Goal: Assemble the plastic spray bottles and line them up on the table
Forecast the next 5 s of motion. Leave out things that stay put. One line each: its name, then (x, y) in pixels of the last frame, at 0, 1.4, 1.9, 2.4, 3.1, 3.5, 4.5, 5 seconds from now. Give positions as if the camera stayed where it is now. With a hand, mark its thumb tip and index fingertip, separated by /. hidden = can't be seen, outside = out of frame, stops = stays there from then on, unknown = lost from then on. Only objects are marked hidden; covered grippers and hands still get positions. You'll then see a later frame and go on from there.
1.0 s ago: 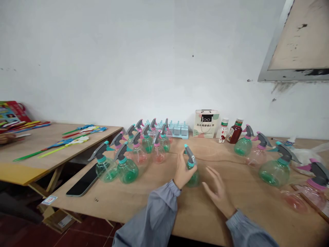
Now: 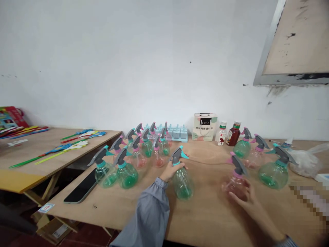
green spray bottle with teal collar: (181, 178) (186, 178) (186, 179) (173, 174) (150, 169) stops
pink spray bottle with pink collar: hidden (215, 169) (214, 170) (213, 170) (212, 170) (210, 171) (182, 175) (181, 178)
green spray bottle with teal collar: (275, 171) (275, 171) (275, 171) (275, 171) (275, 171) (275, 171) (274, 170) (226, 170)
left hand: (186, 163)/(186, 161) (187, 161)/(187, 158) (186, 162)/(185, 154) (178, 164)/(176, 161) (157, 155)/(144, 146) (174, 171)/(162, 160) (186, 160)/(185, 155) (183, 161)/(186, 156)

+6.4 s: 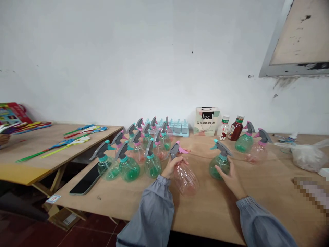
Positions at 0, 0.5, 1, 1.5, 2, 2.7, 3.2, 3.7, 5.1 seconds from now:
pink spray bottle with pink collar: (184, 174) (183, 173) (182, 167) (183, 163) (180, 133) (180, 130) stops
green spray bottle with teal collar: (219, 164) (220, 164) (219, 164) (219, 164) (219, 164) (209, 166) (187, 170) (185, 172) (185, 182)
pink spray bottle with pink collar: (258, 150) (258, 150) (258, 150) (258, 150) (258, 150) (258, 150) (260, 150) (235, 157) (222, 165)
left hand: (183, 157)/(186, 155) (185, 157)/(186, 155) (190, 158)/(186, 149) (185, 168)/(177, 156) (184, 138)/(178, 132) (203, 153)/(196, 142) (192, 164)/(187, 146) (183, 154)/(184, 148) (185, 163)/(186, 160)
right hand: (217, 166)/(224, 156) (216, 166)/(224, 156) (216, 166)/(224, 156) (216, 165)/(224, 156) (216, 166)/(223, 158) (208, 171)/(212, 159) (247, 146)/(270, 146) (226, 159)/(236, 153) (215, 169)/(223, 159)

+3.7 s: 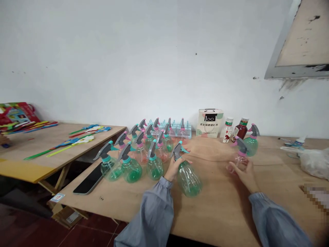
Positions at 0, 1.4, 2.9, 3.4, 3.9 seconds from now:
green spray bottle with teal collar: (188, 174) (187, 185) (184, 166) (182, 149) (183, 143)
pink spray bottle with pink collar: (239, 161) (225, 169) hidden (224, 169) (223, 169)
left hand: (186, 157)/(187, 150) (187, 165)/(189, 163) (191, 155)/(187, 150) (184, 141)/(183, 138) (185, 135)/(181, 132)
right hand: (230, 162)/(240, 156) (218, 172)/(226, 162) unknown

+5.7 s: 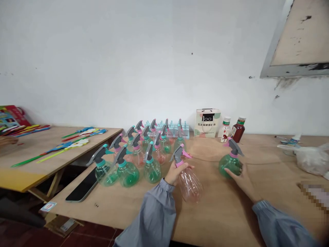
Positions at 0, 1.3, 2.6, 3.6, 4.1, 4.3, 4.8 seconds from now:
pink spray bottle with pink collar: (189, 180) (186, 181) (179, 170) (179, 160) (179, 168) stops
green spray bottle with pink collar: (230, 163) (226, 173) (222, 177) hidden hidden (214, 179) (209, 177)
left hand: (188, 163)/(188, 157) (189, 167)/(188, 160) (186, 159)/(183, 152) (183, 148)/(182, 147) (183, 160)/(180, 155) (185, 163)/(179, 158) (185, 163)/(179, 161)
right hand: (226, 168)/(235, 160) (221, 180)/(230, 168) (219, 186)/(227, 172) unknown

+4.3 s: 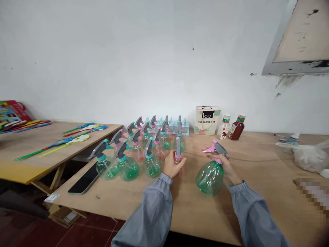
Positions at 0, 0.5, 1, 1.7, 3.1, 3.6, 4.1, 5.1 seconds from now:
pink spray bottle with pink collar: (178, 163) (178, 162) (178, 162) (178, 161) (178, 161) (179, 160) (188, 165) (206, 176)
green spray bottle with pink collar: (211, 174) (207, 172) (206, 173) (207, 176) hidden (248, 142) stops
left hand: (184, 158)/(178, 154) (183, 158)/(178, 156) (183, 158)/(178, 156) (183, 158)/(178, 156) (183, 158)/(178, 156) (184, 159)/(179, 157) (193, 171)/(187, 157) (185, 146)/(177, 137)

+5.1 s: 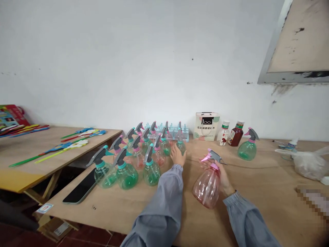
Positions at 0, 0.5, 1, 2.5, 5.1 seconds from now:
green spray bottle with teal collar: (180, 146) (179, 159) (180, 159) (181, 159) hidden
pink spray bottle with pink collar: (208, 183) (200, 185) hidden (203, 192) hidden
left hand: (186, 151)/(177, 143) (184, 166)/(175, 153) (185, 167)/(176, 154) (186, 167)/(178, 154) unknown
right hand: (213, 159)/(205, 157) (202, 162)/(198, 157) unknown

